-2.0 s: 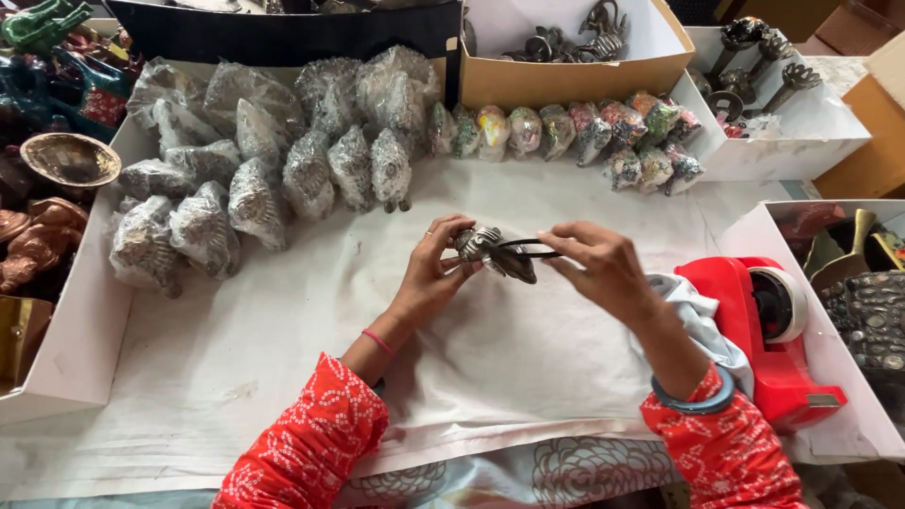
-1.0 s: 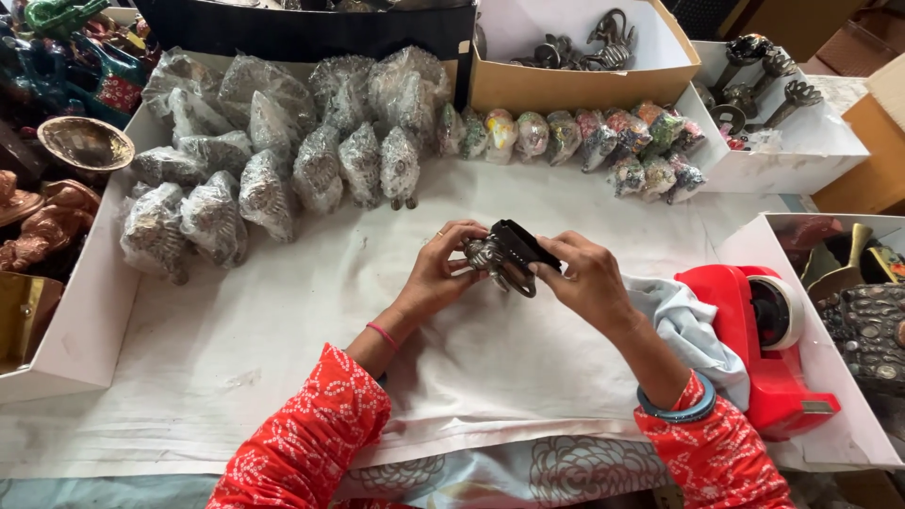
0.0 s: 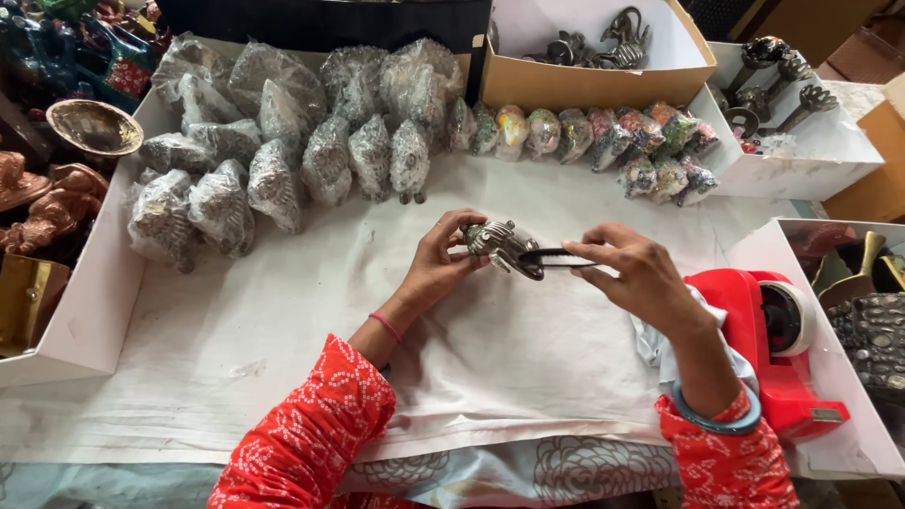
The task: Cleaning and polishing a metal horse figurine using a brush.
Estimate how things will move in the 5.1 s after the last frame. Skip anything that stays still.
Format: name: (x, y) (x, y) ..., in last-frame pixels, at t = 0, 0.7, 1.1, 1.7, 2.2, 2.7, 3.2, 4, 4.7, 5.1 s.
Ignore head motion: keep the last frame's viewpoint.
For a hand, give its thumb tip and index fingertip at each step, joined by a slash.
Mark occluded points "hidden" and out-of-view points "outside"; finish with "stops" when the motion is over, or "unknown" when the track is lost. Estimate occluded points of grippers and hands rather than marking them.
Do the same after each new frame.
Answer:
black scrubbing brush: (556, 259) (543, 247) (536, 245) (532, 254) (541, 254) (527, 257) (523, 257) (529, 249) (536, 248) (538, 251)
right hand: (578, 274)/(563, 244) (552, 266)/(551, 234) (543, 266)/(545, 238) (539, 272)/(541, 243) (552, 268)/(550, 242) (547, 271)/(542, 244) (538, 274)/(536, 243) (536, 270)/(541, 240) (542, 267)/(547, 241) (542, 270)/(550, 244)

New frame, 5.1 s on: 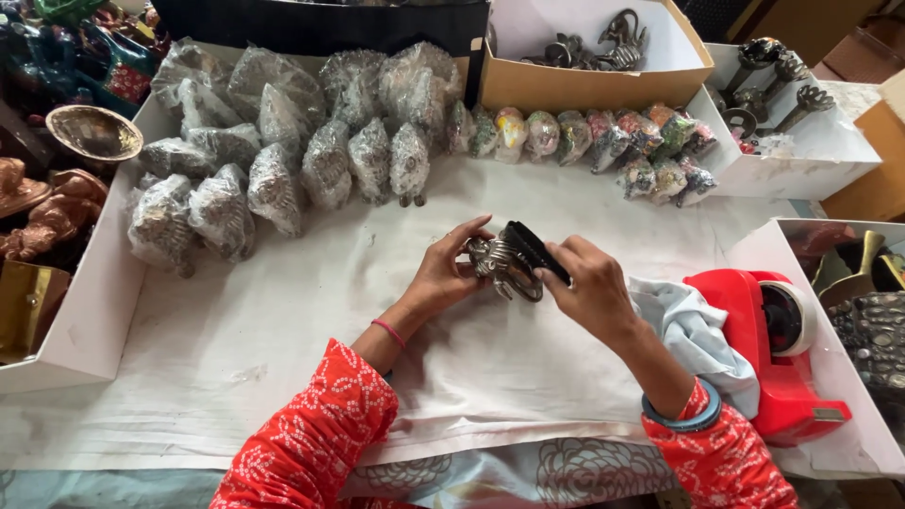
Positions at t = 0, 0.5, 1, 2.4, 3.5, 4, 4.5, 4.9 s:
silver metal horse figurine: (498, 260) (498, 236) (483, 224) (503, 240) (483, 229) (505, 248) (506, 254) (505, 255)
black scrubbing brush: (534, 253) (565, 226) (551, 240) (553, 237) (535, 249) (562, 233) (549, 254) (552, 250)
left hand: (494, 279)/(493, 216) (485, 252)/(478, 218) (476, 235)/(463, 224) (480, 242)/(489, 229) (453, 223)/(471, 232) (489, 247)/(491, 236) (514, 273)/(489, 249) (517, 276)/(487, 251)
right hand: (539, 272)/(547, 246) (572, 245)/(579, 214) (555, 257)/(565, 231) (554, 246)/(552, 239) (534, 272)/(547, 242) (563, 250)/(575, 223) (546, 270)/(561, 240) (545, 268)/(562, 243)

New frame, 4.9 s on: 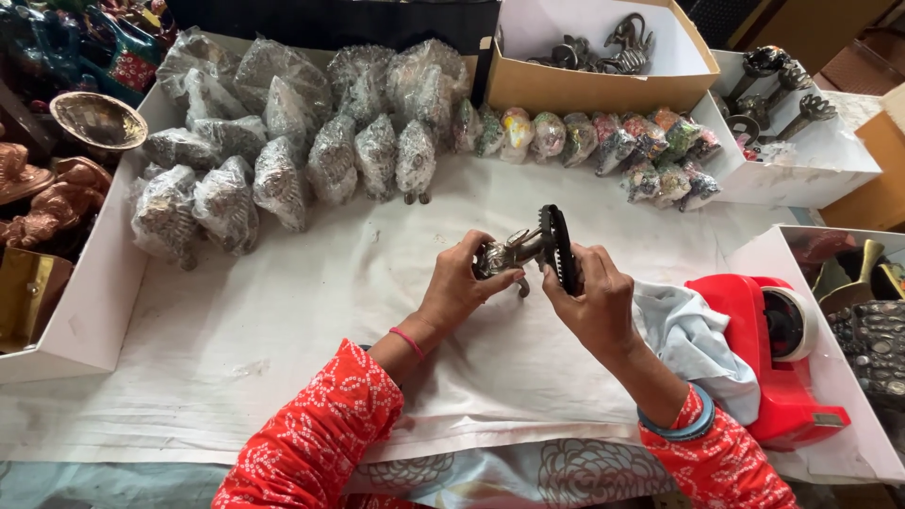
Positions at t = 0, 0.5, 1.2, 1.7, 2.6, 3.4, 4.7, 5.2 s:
silver metal horse figurine: (509, 253) (507, 253) (502, 256) (505, 249) (495, 244) stops
black scrubbing brush: (557, 249) (552, 252) (542, 257) (559, 247) (561, 234) (533, 263) (545, 254) (537, 245)
left hand: (520, 274)/(491, 248) (519, 277)/(497, 244) (516, 279)/(495, 249) (515, 275)/(492, 249) (497, 250)/(479, 260) (485, 242)/(472, 256) (491, 247)/(474, 259) (486, 247)/(477, 251)
right hand: (549, 266)/(567, 242) (546, 271)/(567, 227) (539, 277)/(554, 233) (558, 265)/(571, 224) (560, 252)/(577, 217) (534, 269)/(532, 262) (548, 270)/(552, 245) (544, 264)/(549, 233)

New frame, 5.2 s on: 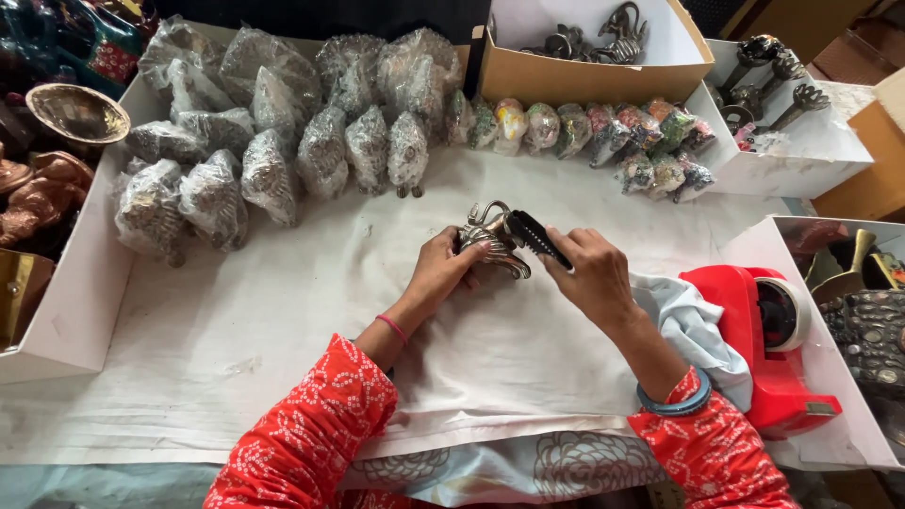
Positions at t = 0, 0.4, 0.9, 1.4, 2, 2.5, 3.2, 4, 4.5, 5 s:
black scrubbing brush: (537, 240) (539, 246) (532, 232) (546, 243) (535, 251) (525, 240) (548, 242) (520, 249) (521, 247) (555, 229)
left hand: (486, 243)/(476, 246) (486, 248)/(479, 246) (486, 249)/(479, 246) (483, 236)/(476, 249) (468, 225)/(477, 240) (465, 228)/(473, 235) (457, 214)/(466, 236) (452, 224)/(481, 240) (454, 223)/(482, 243) (462, 233)/(482, 254)
right hand: (545, 260)/(549, 228) (555, 261)/(543, 236) (536, 247)/(545, 219) (556, 261)/(558, 234) (544, 267)/(544, 240) (534, 259)/(539, 231) (556, 264)/(561, 234) (521, 269)/(531, 237) (529, 268)/(537, 236) (562, 247)/(567, 217)

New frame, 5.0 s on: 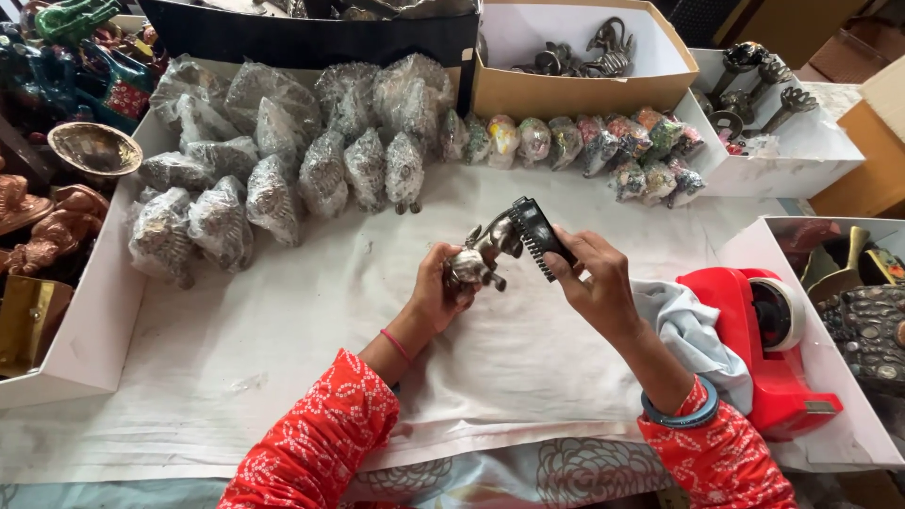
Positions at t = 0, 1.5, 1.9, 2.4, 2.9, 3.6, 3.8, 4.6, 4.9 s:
silver metal horse figurine: (482, 253) (485, 255) (476, 248) (468, 244) (473, 248) (494, 265) (504, 269) (499, 252) (482, 245)
black scrubbing brush: (540, 238) (546, 237) (521, 259) (515, 260) (508, 264) (538, 254) (541, 246) (548, 232) (540, 255)
left hand: (455, 245)/(475, 265) (456, 249)/(487, 262) (450, 246)/(473, 261) (444, 239)/(471, 253) (446, 238)/(476, 257) (466, 243)/(508, 283) (463, 248)/(521, 275) (503, 263)/(504, 274) (485, 249)/(491, 273)
right hand: (548, 255)/(552, 226) (553, 254)/(557, 221) (528, 281)/(535, 248) (522, 279)/(531, 250) (514, 283)/(520, 252) (531, 277)/(544, 252) (532, 269)/(543, 245) (547, 251)/(560, 231) (541, 272)/(545, 243)

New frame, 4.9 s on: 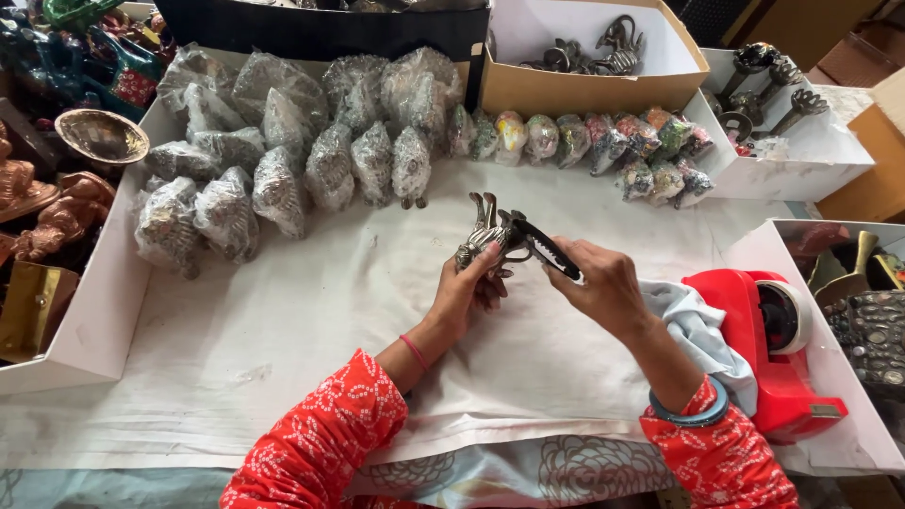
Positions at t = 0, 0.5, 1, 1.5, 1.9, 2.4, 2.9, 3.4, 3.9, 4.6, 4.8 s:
silver metal horse figurine: (489, 239) (492, 243) (479, 238) (487, 243) (506, 252) (512, 261) (513, 266) (491, 243) stops
black scrubbing brush: (547, 250) (539, 255) (561, 240) (551, 244) (550, 239) (544, 246) (530, 263) (546, 248) (533, 256) (523, 258) (535, 277)
left hand: (492, 244)/(497, 268) (502, 252)/(499, 266) (457, 228)/(487, 242) (475, 233)/(505, 259) (511, 270)/(508, 275) (527, 285)/(509, 276) (527, 290)/(503, 277) (503, 253)/(502, 264) (511, 268)/(503, 268) (518, 277)/(497, 261) (515, 273)/(496, 266)
right hand: (548, 267)/(553, 239) (538, 273)/(544, 242) (571, 254)/(571, 224) (564, 259)/(560, 229) (559, 256)/(562, 220) (548, 265)/(553, 230) (537, 281)/(538, 245) (552, 265)/(558, 235) (539, 271)/(537, 239) (532, 280)/(537, 240) (543, 297)/(540, 259)

